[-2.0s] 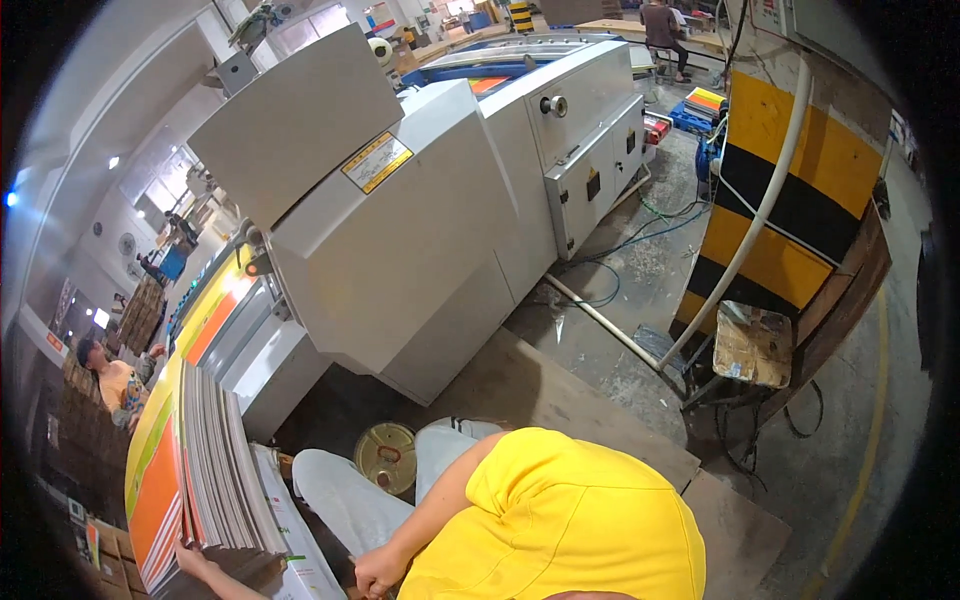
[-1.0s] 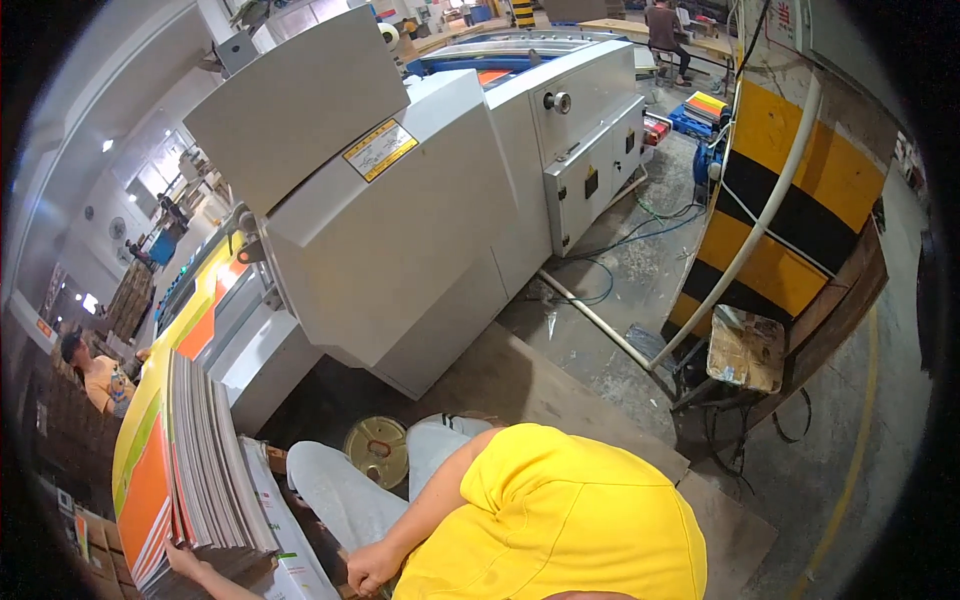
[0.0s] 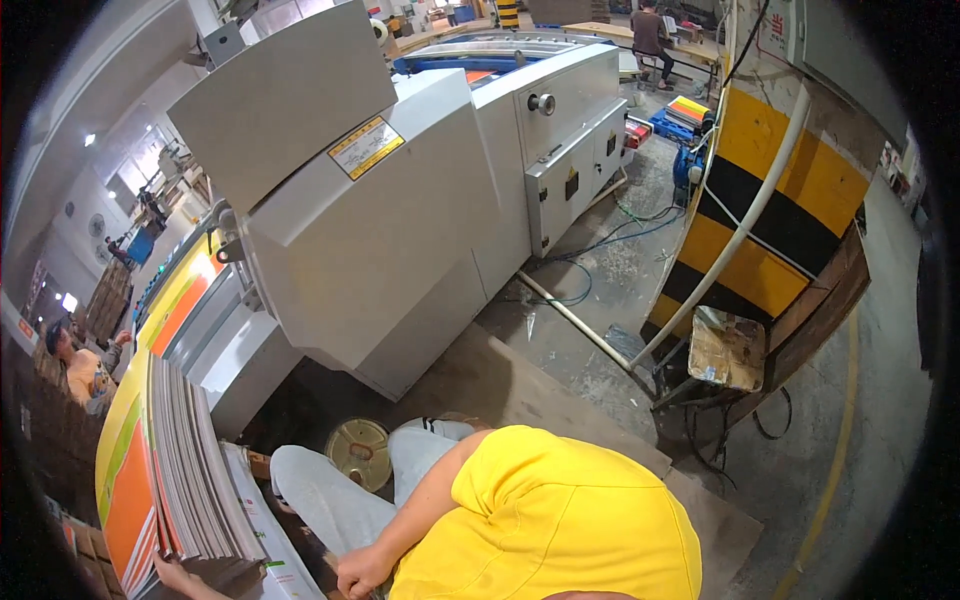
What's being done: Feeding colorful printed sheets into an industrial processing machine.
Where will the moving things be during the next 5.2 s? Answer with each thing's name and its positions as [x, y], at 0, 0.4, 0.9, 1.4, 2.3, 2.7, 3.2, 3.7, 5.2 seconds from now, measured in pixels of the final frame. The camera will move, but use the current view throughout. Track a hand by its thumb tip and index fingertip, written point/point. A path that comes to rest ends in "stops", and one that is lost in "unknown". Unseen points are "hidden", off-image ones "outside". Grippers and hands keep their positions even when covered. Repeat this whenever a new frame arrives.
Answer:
bunch of orange, green and yellow printed sheets: [125, 457] [125, 460] [129, 441] [129, 439] [131, 440] [131, 439] [130, 437] [131, 438] [131, 467]
left hand: [146, 542]/[149, 540] [157, 558]/[153, 553] [160, 555]/[168, 553] [160, 555]/[167, 554] [163, 558]/[173, 560] [161, 556]/[169, 556] [161, 554]/[173, 559] [160, 555]/[169, 554] [171, 572]/[171, 565]

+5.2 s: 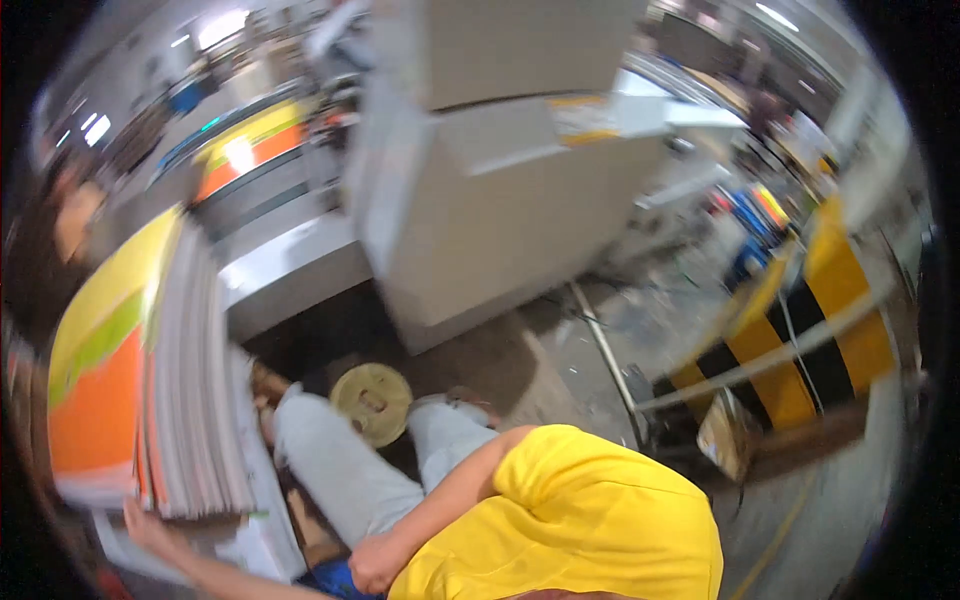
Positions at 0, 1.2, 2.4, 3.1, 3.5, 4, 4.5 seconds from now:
bunch of orange, green and yellow printed sheets: [102, 345] [77, 414] [80, 414] [72, 410] [62, 408] [68, 402] [78, 406]
left hand: [122, 494]/[121, 482] [141, 464]/[146, 456] [142, 469]/[136, 458] [141, 465]/[153, 459] [148, 464]/[161, 462] [148, 460]/[144, 446] [131, 489]/[127, 474]
right hand: [372, 590]/[371, 582] [150, 459]/[140, 458] [127, 435]/[140, 434] [129, 435]/[120, 430] [100, 420]/[97, 413] [90, 387]/[104, 393] [144, 440]/[143, 430]

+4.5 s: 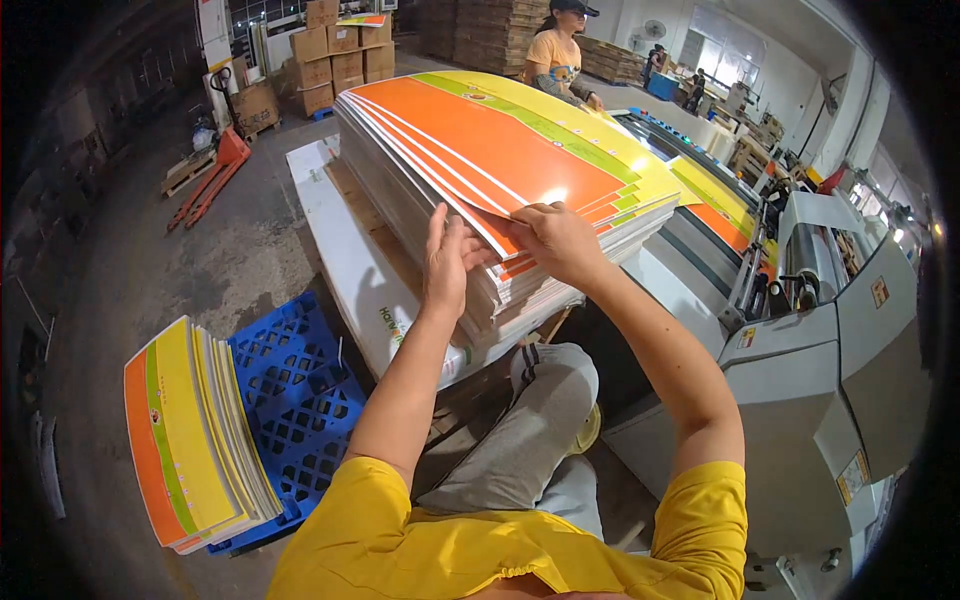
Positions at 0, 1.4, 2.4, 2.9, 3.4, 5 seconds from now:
bunch of orange, green and yellow printed sheets: [507, 138] [508, 142] [499, 138] [554, 134] [565, 154] [576, 163]
left hand: [456, 216]/[450, 204] [487, 220]/[496, 225] [495, 238]/[499, 248] [469, 225]/[478, 220] [493, 204]/[501, 203] [674, 118]/[678, 125]
right hand: [517, 228]/[518, 221] [496, 220]/[502, 225] [519, 206]/[508, 200] [518, 160]/[514, 169] [490, 324]/[493, 294] unknown

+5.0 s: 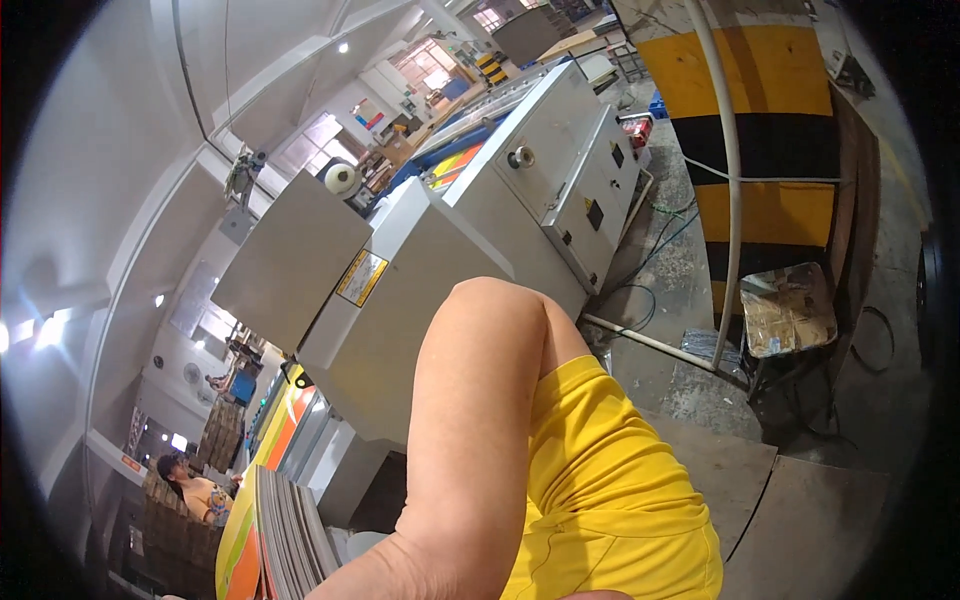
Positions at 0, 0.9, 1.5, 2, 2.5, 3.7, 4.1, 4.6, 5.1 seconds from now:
bunch of orange, green and yellow printed sheets: [240, 540] [240, 558] [236, 556] [229, 579] [226, 582] [228, 581] [225, 581] [213, 572] [222, 575]
left hand: [202, 476]/[207, 472] outside outside outside/[278, 599] [273, 598]/[281, 596] [268, 599]/[273, 594] outside/[277, 597] [275, 596]/[283, 595] [272, 596]/[275, 594]
right hand: outside outside outside outside [269, 587]/[266, 585] [264, 586]/[274, 585] [264, 584]/[261, 581] [222, 561]/[230, 563] [253, 578]/[258, 579]

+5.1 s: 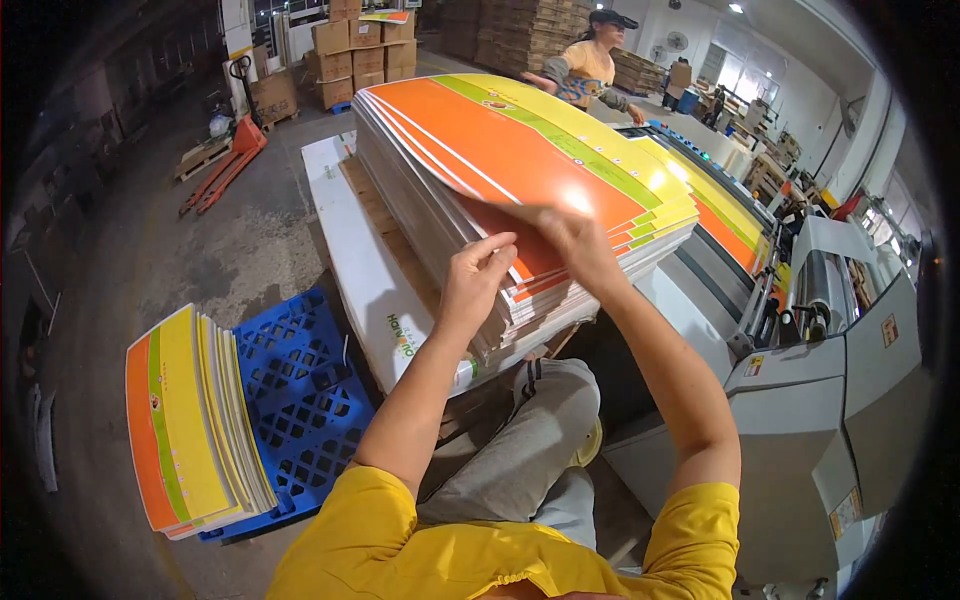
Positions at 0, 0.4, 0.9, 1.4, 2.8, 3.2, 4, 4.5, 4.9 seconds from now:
left hand: [510, 247]/[510, 240] [506, 250]/[502, 235] [468, 238]/[461, 225] [498, 247]/[470, 226] [510, 253]/[514, 255] [514, 245]/[513, 236] [470, 236]/[466, 224] [498, 244]/[473, 223] [505, 235]/[513, 245]
right hand: [544, 219]/[538, 214] [542, 233]/[535, 219] [515, 263]/[523, 246] [528, 234]/[524, 243] [544, 237]/[537, 222] [549, 210]/[544, 202] [514, 262]/[526, 250] [522, 231]/[533, 240] [523, 238]/[517, 242]

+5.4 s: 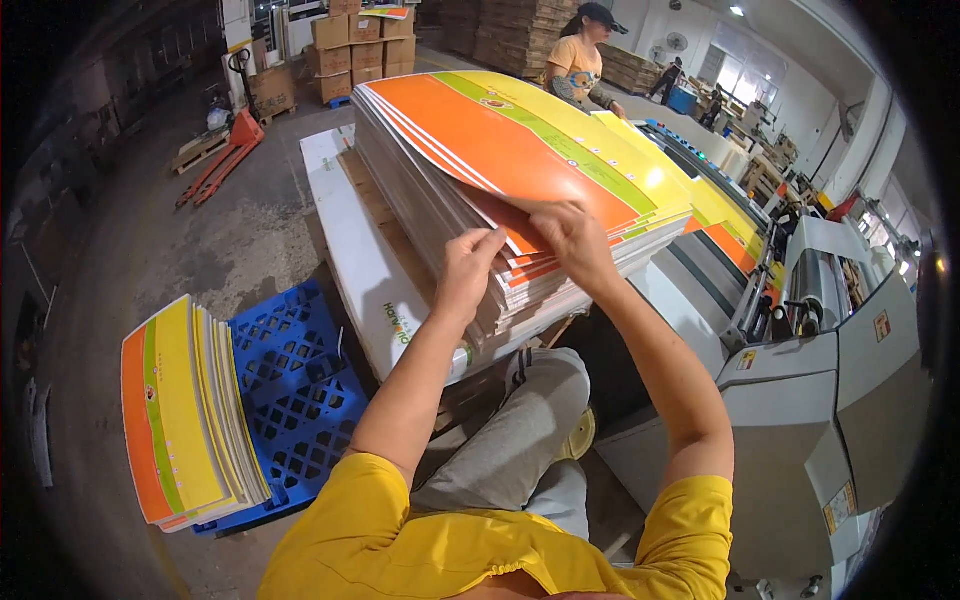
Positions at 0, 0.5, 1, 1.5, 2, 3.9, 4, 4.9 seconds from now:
left hand: [497, 230]/[505, 247] [501, 246]/[504, 254] [503, 247]/[504, 234] [478, 229]/[467, 210] [465, 228]/[468, 216] [498, 242]/[493, 225] [496, 241]/[489, 220] [489, 233]/[478, 215]
right hand: [539, 215]/[537, 197] [529, 225]/[527, 217] [556, 180]/[539, 181] [538, 238]/[528, 220] [504, 247]/[516, 241] [531, 230]/[524, 217] [533, 228]/[527, 214] [521, 225]/[522, 234]

